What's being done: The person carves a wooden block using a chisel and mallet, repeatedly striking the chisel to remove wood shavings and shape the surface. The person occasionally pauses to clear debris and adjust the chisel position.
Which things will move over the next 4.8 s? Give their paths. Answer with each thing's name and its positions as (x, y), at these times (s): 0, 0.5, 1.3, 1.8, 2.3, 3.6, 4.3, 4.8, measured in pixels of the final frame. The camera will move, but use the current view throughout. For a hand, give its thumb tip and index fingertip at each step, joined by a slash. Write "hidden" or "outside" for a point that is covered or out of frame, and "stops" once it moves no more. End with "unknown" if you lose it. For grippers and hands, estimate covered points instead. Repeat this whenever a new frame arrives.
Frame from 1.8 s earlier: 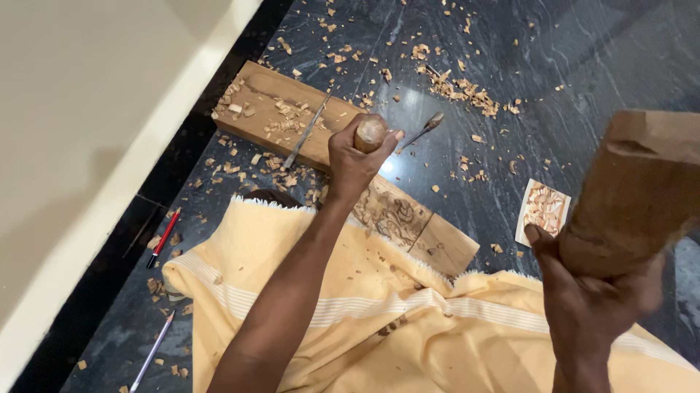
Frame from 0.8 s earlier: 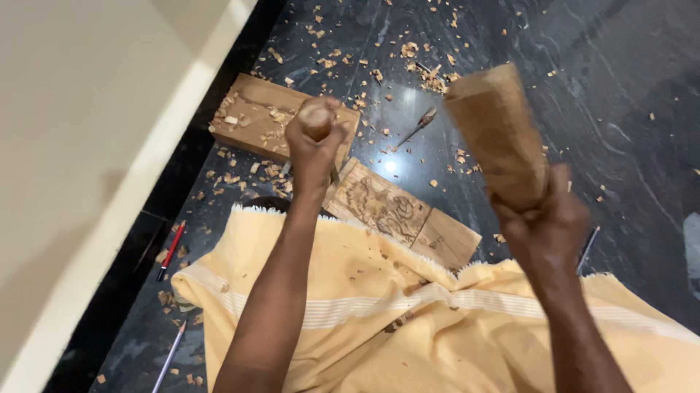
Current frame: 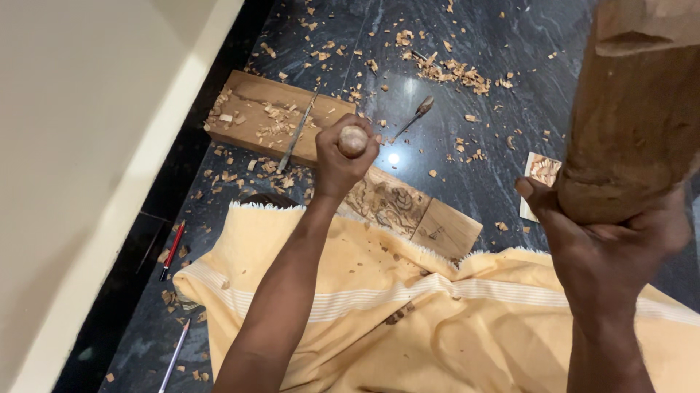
wooden-handled chisel: (352, 148) (377, 173) (350, 119) (375, 125) (373, 134) (353, 126) (359, 130) (360, 130)
wooden block mallet: (634, 120) (431, 165) (545, 188) (542, 187) (568, 146) (533, 166) (527, 97) (468, 55)
left hand: (378, 138)/(372, 139) (401, 171)/(394, 155) (382, 111)/(377, 99) (410, 126)/(398, 119) (400, 135)/(393, 133) (388, 112)/(376, 118) (389, 121)/(380, 126) (381, 125)/(376, 126)
right hand: (529, 187)/(594, 166) (451, 190)/(470, 166) (497, 225)/(533, 214) (493, 224)/(531, 208) (499, 196)/(546, 170) (483, 209)/(519, 190) (463, 150)/(523, 107) (442, 94)/(467, 52)

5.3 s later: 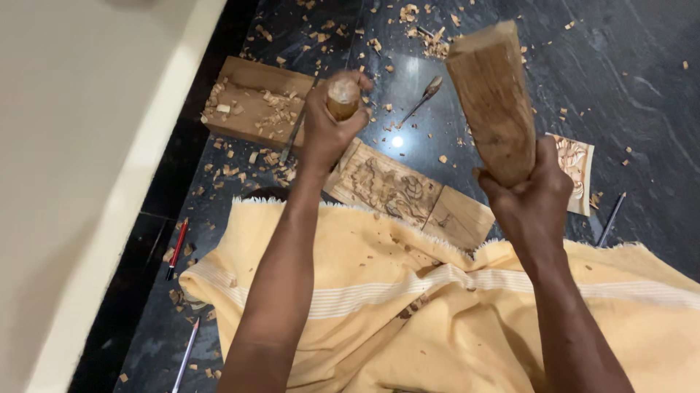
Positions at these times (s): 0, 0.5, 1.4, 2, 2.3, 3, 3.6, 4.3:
wooden-handled chisel: (341, 116) (358, 121) (359, 116) (341, 114) (352, 116) (369, 132) (326, 124) (290, 120)
wooden block mallet: (494, 109) (513, 98) (441, 106) (523, 182) (538, 169) (419, 108) (475, 200) (473, 204)
left hand: (368, 107)/(366, 91) (397, 113)/(385, 112) (385, 111)/(381, 100) (368, 95)/(359, 97) (384, 102)/(372, 104) (390, 127)/(388, 119) (340, 75)/(332, 78) (272, 75)/(266, 85)
right hand: (477, 171)/(516, 153) (485, 159)/(533, 143) (474, 157)/(492, 127) (490, 229)/(513, 214) (495, 221)/(526, 205) (464, 150)/(478, 127) (466, 245)/(484, 226) (459, 243)/(477, 224)

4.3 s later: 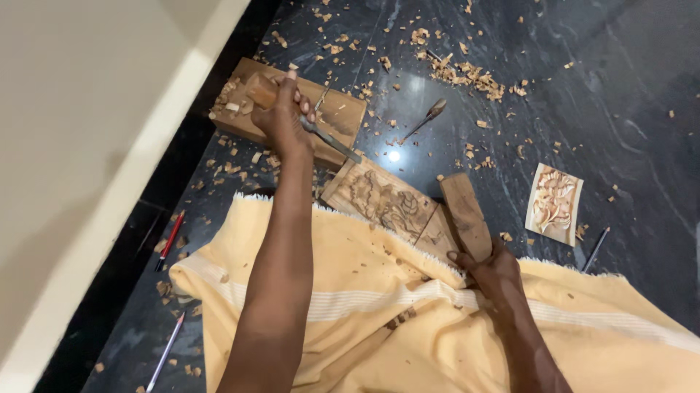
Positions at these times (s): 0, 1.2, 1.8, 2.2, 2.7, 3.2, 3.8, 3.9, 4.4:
wooden-handled chisel: (303, 120) (312, 126) (299, 134) (296, 135) (330, 89) (310, 88) (312, 103) (311, 95) (328, 122)
wooden block mallet: (467, 221) (507, 175) (443, 258) (416, 263) (422, 262) (419, 260) (417, 260) (418, 259) (491, 229)
carved wooden panel: (400, 210) (415, 190) stops
left hand: (291, 75)/(284, 84) (303, 81)/(297, 88) (269, 84)/(279, 99) (265, 82)/(277, 102) (332, 30)/(326, 44) (290, 40)/(297, 52) (297, 53)/(300, 67) (296, 53)/(300, 65) (319, 83)/(320, 87)
right hand: (452, 257)/(470, 240) (478, 203)/(499, 202) (449, 296)/(458, 280) (424, 302)/(446, 288) (430, 301)/(445, 280) (430, 296)/(442, 275) (429, 296)/(440, 276) (430, 296)/(441, 278) (475, 270)/(485, 250)

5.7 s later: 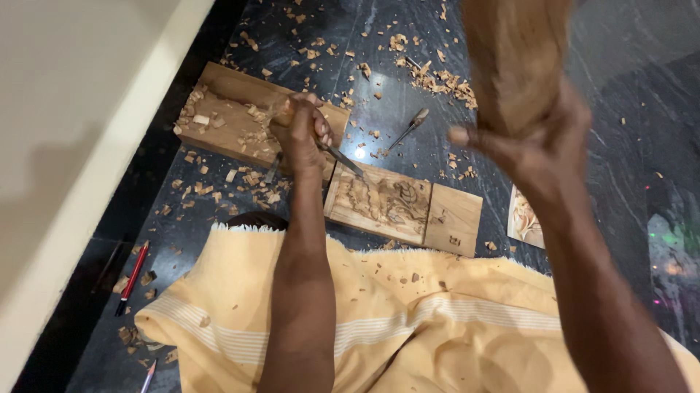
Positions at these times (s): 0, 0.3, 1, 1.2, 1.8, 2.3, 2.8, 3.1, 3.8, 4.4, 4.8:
wooden-handled chisel: (318, 141) (320, 139) (320, 144) (319, 147) (313, 142) (321, 145) (335, 142) (338, 145) (336, 149) stops
wooden block mallet: (516, 60) (309, 22) (265, 45) (241, 19) hidden hidden hidden hidden (289, 79) (292, 86) (294, 91)
left hand: (310, 98)/(312, 103) (315, 103)/(316, 104) (305, 110)/(308, 108) (305, 113)/(306, 111) (302, 107)/(301, 106) (313, 109)/(312, 107) (338, 107)/(339, 104) (338, 107)/(337, 107) (330, 111)/(330, 111) stops
right hand: (455, 132)/(495, 75) (361, 54)/outside (331, 44)/(323, 17) (323, 45)/(329, 23) (388, 42)/(398, 28) (379, 54)/(387, 40) (371, 50)/(376, 35) (360, 46)/(365, 32) (333, 42)/(334, 38) (332, 45)/(329, 37) (346, 53)/(330, 41)

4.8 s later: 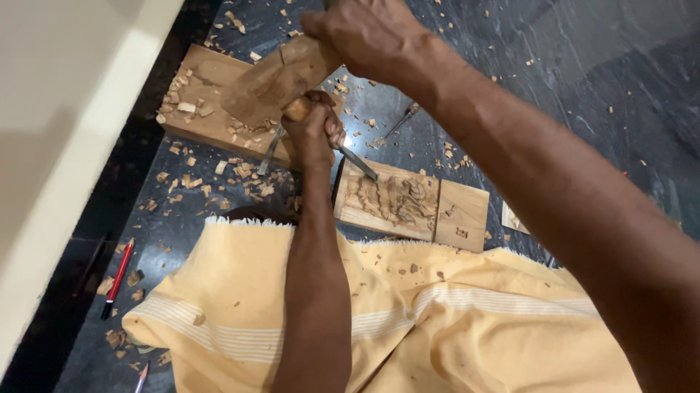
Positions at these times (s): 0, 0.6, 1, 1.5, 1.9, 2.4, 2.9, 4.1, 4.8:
wooden block mallet: (284, 79) (297, 61) hidden hidden hidden (312, 58) (301, 88) (298, 35) (350, 41)
left hand: (327, 101)/(325, 100) (336, 104)/(333, 99) (323, 99)/(323, 97) (330, 104)/(327, 101) (351, 106)/(345, 103) (344, 110)/(340, 109) (332, 113)/(328, 115) (320, 114)/(319, 111) (345, 104)/(343, 106)
right hand: (338, 39)/(322, 26) (347, 34)/(341, 18) (394, 34)/(386, 21) (396, 43)/(394, 27) (390, 47)/(392, 30) (374, 64)/(371, 33) (347, 64)/(335, 36) (359, 54)/(360, 25) (415, 48)/(425, 29)

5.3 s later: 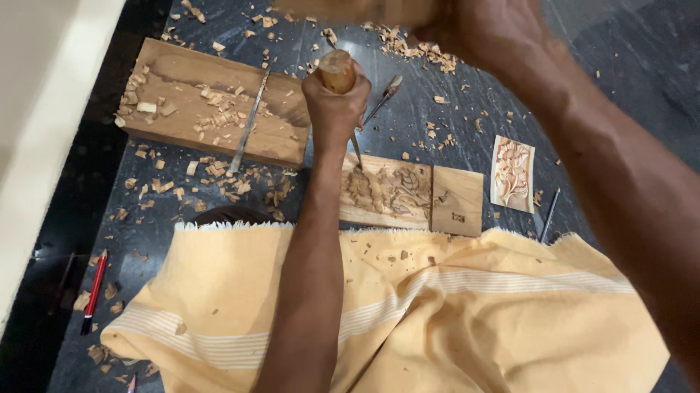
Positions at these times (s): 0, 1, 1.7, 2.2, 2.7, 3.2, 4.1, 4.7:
wooden-handled chisel: (347, 116) (325, 128) (318, 127) (322, 130) (310, 128) (321, 132) (310, 139) (319, 140)
wooden block mallet: (355, 9) (297, 44) (288, 25) (282, 11) hidden hidden hidden hidden
left hand: (363, 76)/(361, 71) (323, 83)/(320, 82) (314, 85)/(311, 82) (318, 88)/(315, 85) (305, 91)/(299, 87) (319, 88)/(314, 88) (301, 95)/(293, 91) (315, 98)/(309, 94)
right hand: (413, 45)/(432, 4) (354, 44)/(361, 24) unknown

